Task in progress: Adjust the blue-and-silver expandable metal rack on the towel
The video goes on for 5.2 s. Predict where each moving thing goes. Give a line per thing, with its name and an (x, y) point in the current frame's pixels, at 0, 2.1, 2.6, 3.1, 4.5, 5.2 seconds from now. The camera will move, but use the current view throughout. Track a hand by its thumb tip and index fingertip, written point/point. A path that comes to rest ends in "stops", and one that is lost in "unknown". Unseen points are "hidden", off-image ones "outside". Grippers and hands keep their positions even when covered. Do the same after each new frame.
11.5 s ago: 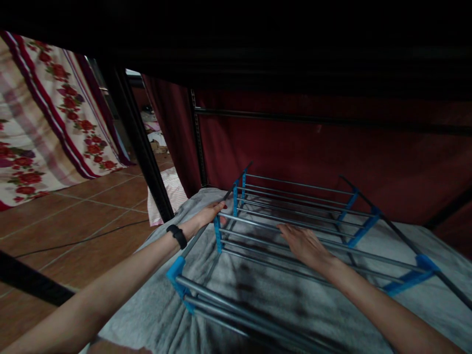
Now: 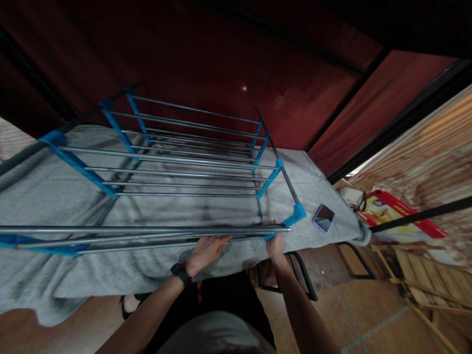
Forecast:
blue-and-silver metal rack: (183, 176) (206, 190) (201, 191) (192, 193) (191, 199) (190, 199)
left hand: (225, 244)/(233, 239) (216, 258)/(224, 248) (46, 281)/(33, 268) (51, 253)/(34, 243) (30, 242)/(32, 234) (30, 240)/(33, 234)

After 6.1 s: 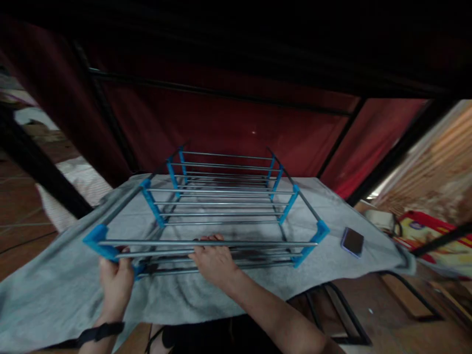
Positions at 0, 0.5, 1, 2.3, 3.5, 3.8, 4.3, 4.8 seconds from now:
blue-and-silver metal rack: (220, 211) (223, 208) (230, 204) (234, 206) (236, 208) (232, 207) (235, 212) (237, 219)
right hand: (191, 257)/(195, 252) (192, 258)/(199, 254) (307, 262)/(307, 247) (316, 240)/(321, 220) stops

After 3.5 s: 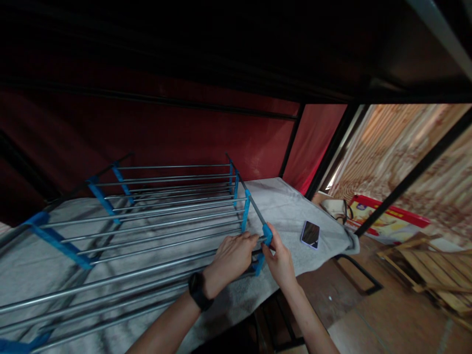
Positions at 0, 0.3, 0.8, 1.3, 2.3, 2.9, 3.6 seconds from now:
blue-and-silver metal rack: (171, 231) (165, 231) (177, 235) (176, 243) stops
left hand: (251, 245)/(258, 247) (250, 248)/(255, 234) (245, 254)/(241, 252) (121, 353)/(145, 330) (29, 352)/(36, 339) outside/(36, 337) (27, 350)/(33, 341)

